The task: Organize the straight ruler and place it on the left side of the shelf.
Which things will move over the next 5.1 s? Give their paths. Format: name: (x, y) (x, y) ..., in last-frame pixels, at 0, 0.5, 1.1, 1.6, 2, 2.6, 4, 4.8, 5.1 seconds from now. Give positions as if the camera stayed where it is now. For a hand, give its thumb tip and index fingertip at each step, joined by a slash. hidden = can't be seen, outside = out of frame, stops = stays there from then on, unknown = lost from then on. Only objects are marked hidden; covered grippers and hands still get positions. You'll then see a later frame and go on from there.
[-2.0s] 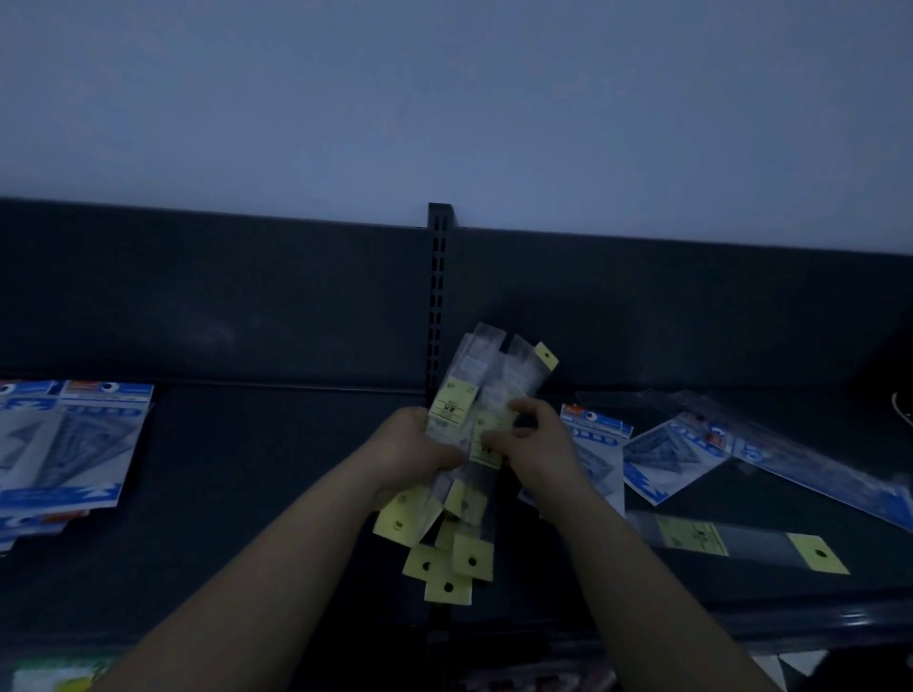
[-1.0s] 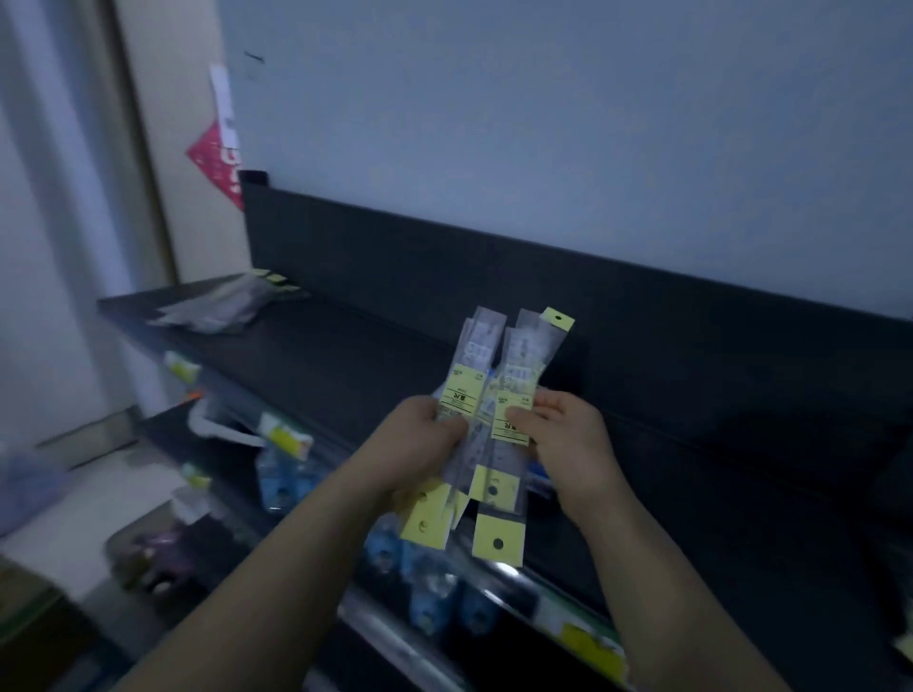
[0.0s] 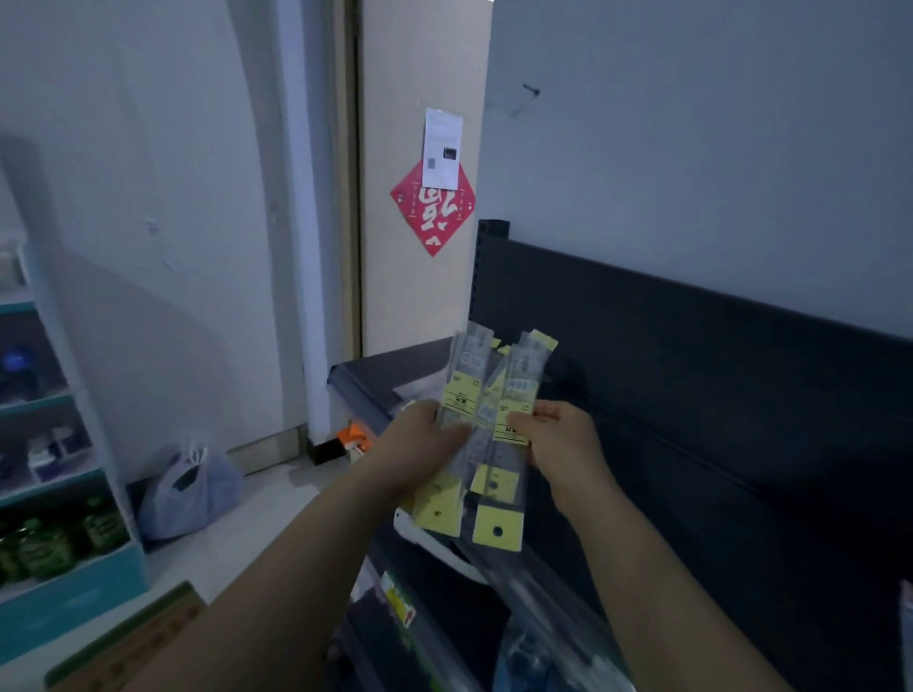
bunch of yellow-tagged straight rulers: (482, 428) (474, 395) (478, 407) (475, 380) stops
left hand: (471, 418)/(478, 432) (450, 368)/(440, 372) (450, 364)/(439, 361) (516, 394)/(528, 385) (652, 498)/(659, 497) outside unknown
right hand: (508, 413)/(515, 408) (489, 379)/(488, 375) (488, 376)/(498, 382) (535, 414)/(570, 398) (699, 539)/(754, 523) unknown

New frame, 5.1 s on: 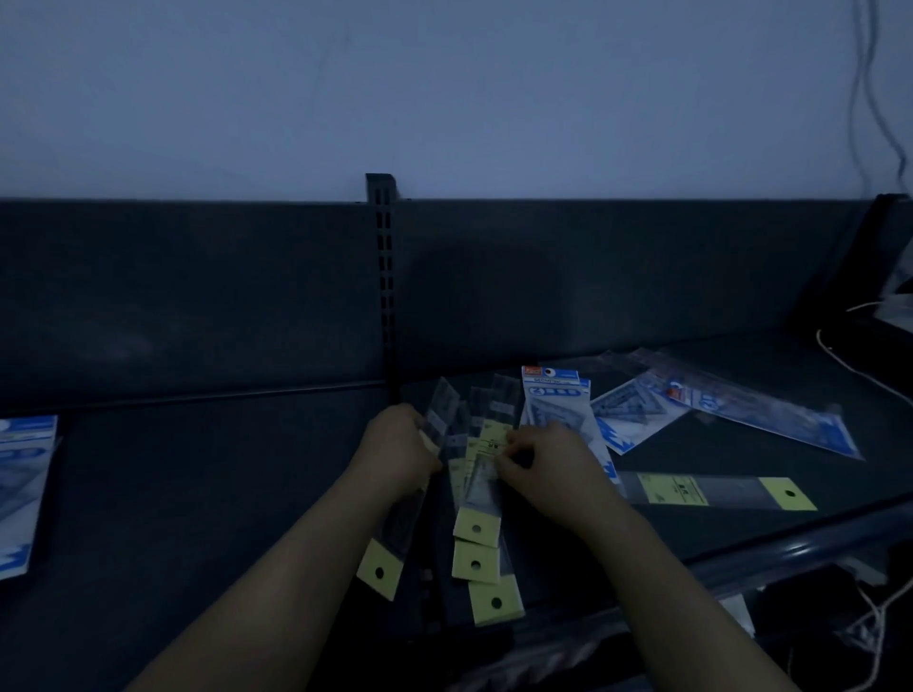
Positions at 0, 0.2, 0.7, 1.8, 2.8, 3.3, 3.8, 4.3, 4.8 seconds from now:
bunch of yellow-tagged straight rulers: (464, 497) (458, 499) (419, 517) (358, 518) (198, 493) outside hidden outside outside
left hand: (443, 459)/(428, 439) (452, 476)/(433, 453) (434, 488)/(417, 455) (358, 498)/(363, 458) (193, 483)/(188, 440) outside unknown
right hand: (496, 455)/(506, 467) (465, 483)/(482, 443) (450, 506)/(426, 465) (440, 519)/(468, 505) (224, 455)/(238, 444) outside outside outside outside

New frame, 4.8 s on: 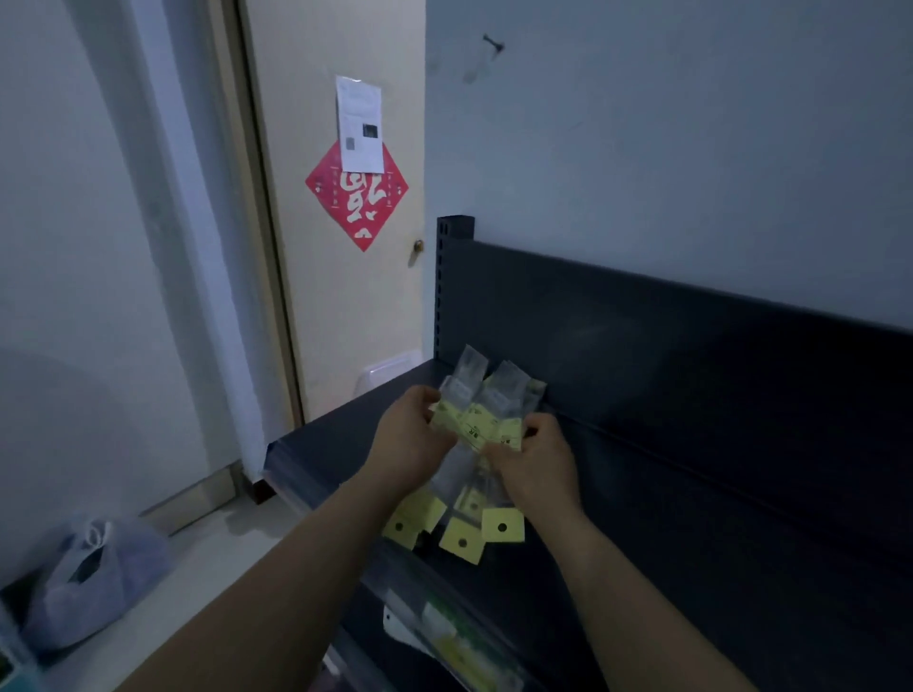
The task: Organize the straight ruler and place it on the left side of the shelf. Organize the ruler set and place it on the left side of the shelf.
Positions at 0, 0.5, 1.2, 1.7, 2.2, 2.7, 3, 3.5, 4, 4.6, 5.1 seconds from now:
bunch of yellow-tagged straight rulers: (476, 442) (486, 461) (461, 433) stops
left hand: (453, 428)/(439, 394) (470, 432)/(470, 403) (749, 619)/(742, 582) unknown
right hand: (488, 442)/(510, 430) (493, 450)/(511, 445) (838, 669)/(867, 608) unknown

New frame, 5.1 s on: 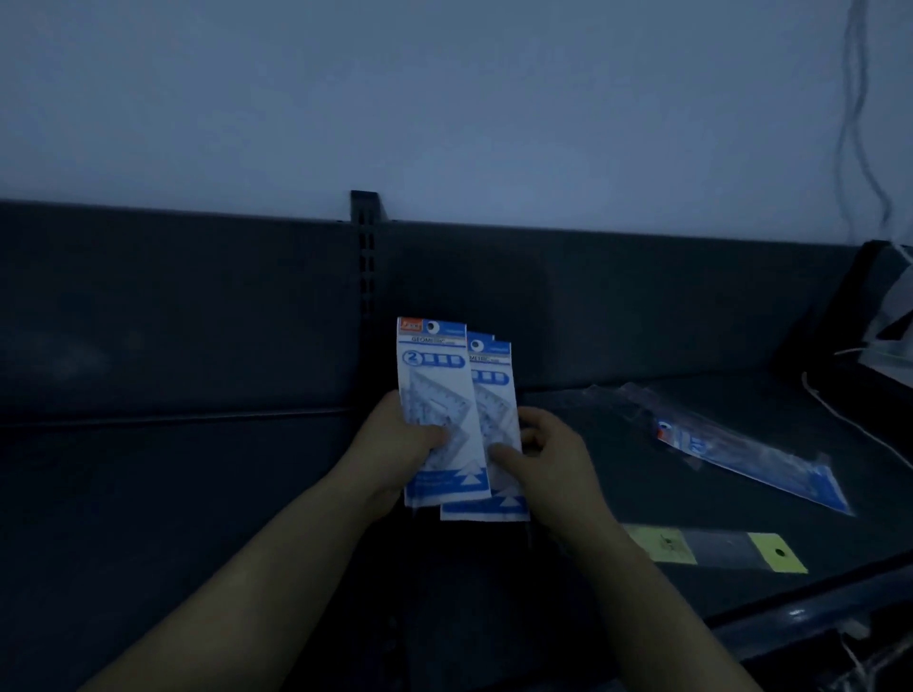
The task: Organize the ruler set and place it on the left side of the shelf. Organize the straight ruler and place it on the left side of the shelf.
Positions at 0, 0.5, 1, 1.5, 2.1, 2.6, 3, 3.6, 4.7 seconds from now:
blue triangle ruler set packs: (444, 417) (234, 429) outside (43, 505) outside stops
blue triangle ruler set pack: (494, 428) (263, 426) outside outside outside stops
single yellow-tagged straight ruler: (692, 548) (692, 548) (692, 548) (692, 548) (692, 548) (632, 526) (584, 459) (546, 401) (551, 415)
blue geometry ruler set pack: (753, 462) (753, 462) (753, 462) (753, 462) (753, 462) (753, 462) (744, 457) (673, 465) (747, 506)
bunch of clear sleeved rulers: (692, 421) (692, 421) (692, 421) (692, 421) (692, 421) (692, 421) (692, 421) (639, 418) (602, 457)
left hand: (448, 434)/(456, 408) (130, 467)/(122, 442) outside outside (268, 497)/(277, 459) (617, 539)/(586, 500) (571, 477)/(552, 465) (549, 417)/(542, 419) (535, 420)/(528, 427)
right hand: (491, 441)/(502, 412) (224, 459)/(237, 421) outside outside (367, 508)/(397, 458) (659, 527)/(634, 512) (741, 493)/(728, 464) (671, 458)/(662, 444) (653, 487)/(630, 459)

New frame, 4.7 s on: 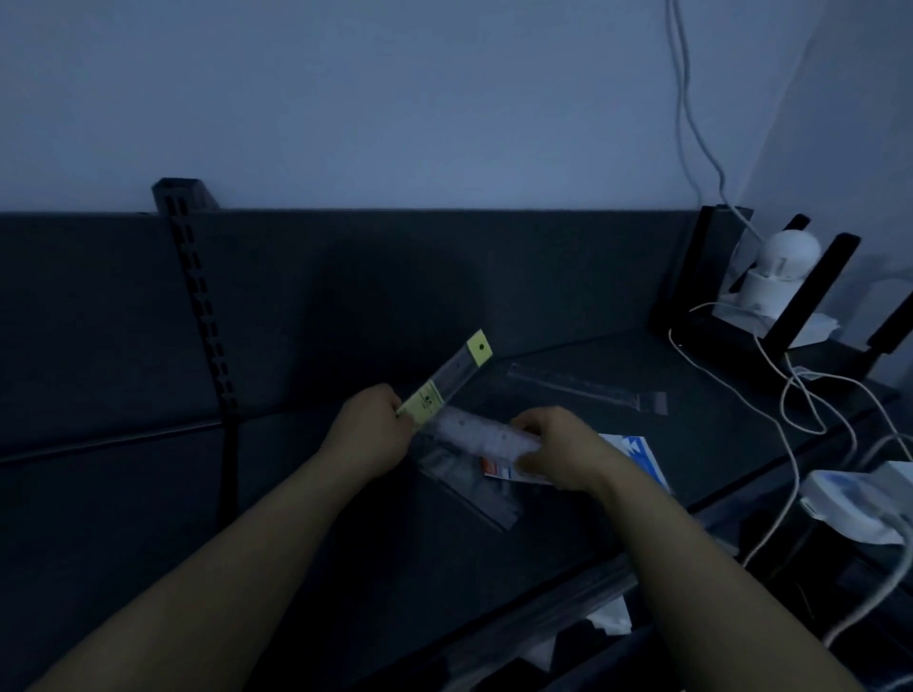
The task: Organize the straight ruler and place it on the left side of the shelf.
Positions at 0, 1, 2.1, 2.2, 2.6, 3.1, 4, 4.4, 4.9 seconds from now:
single yellow-tagged straight ruler: (425, 401) (455, 452) (258, 427) (173, 463) outside hidden hidden hidden hidden
blue geometry ruler set pack: (606, 462) (562, 500) (395, 444) (326, 459) outside outside outside stops
bunch of clear sleeved rulers: (482, 435) (526, 462) (382, 345) (311, 353) outside outside hidden hidden hidden
left hand: (406, 409)/(399, 417) (443, 442)/(440, 452) (271, 427)/(285, 425) (213, 454)/(223, 449) outside outside unknown
right hand: (525, 458)/(506, 434) (566, 521)/(553, 463) (397, 393)/(404, 391) (330, 406)/(337, 405) outside outside unknown

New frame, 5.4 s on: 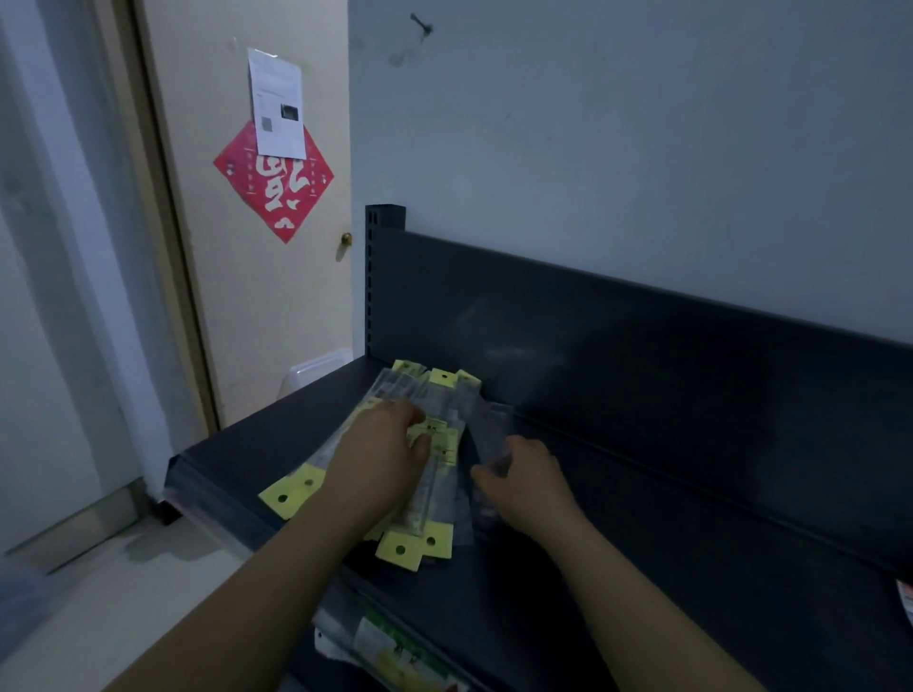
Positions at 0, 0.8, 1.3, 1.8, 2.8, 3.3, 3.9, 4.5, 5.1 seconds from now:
single yellow-tagged straight ruler: (431, 449) (375, 457) hidden hidden hidden hidden hidden hidden hidden
left hand: (426, 424)/(422, 403) (604, 577)/(611, 538) outside unknown
right hand: (471, 467)/(496, 472) (656, 641)/(694, 582) outside unknown

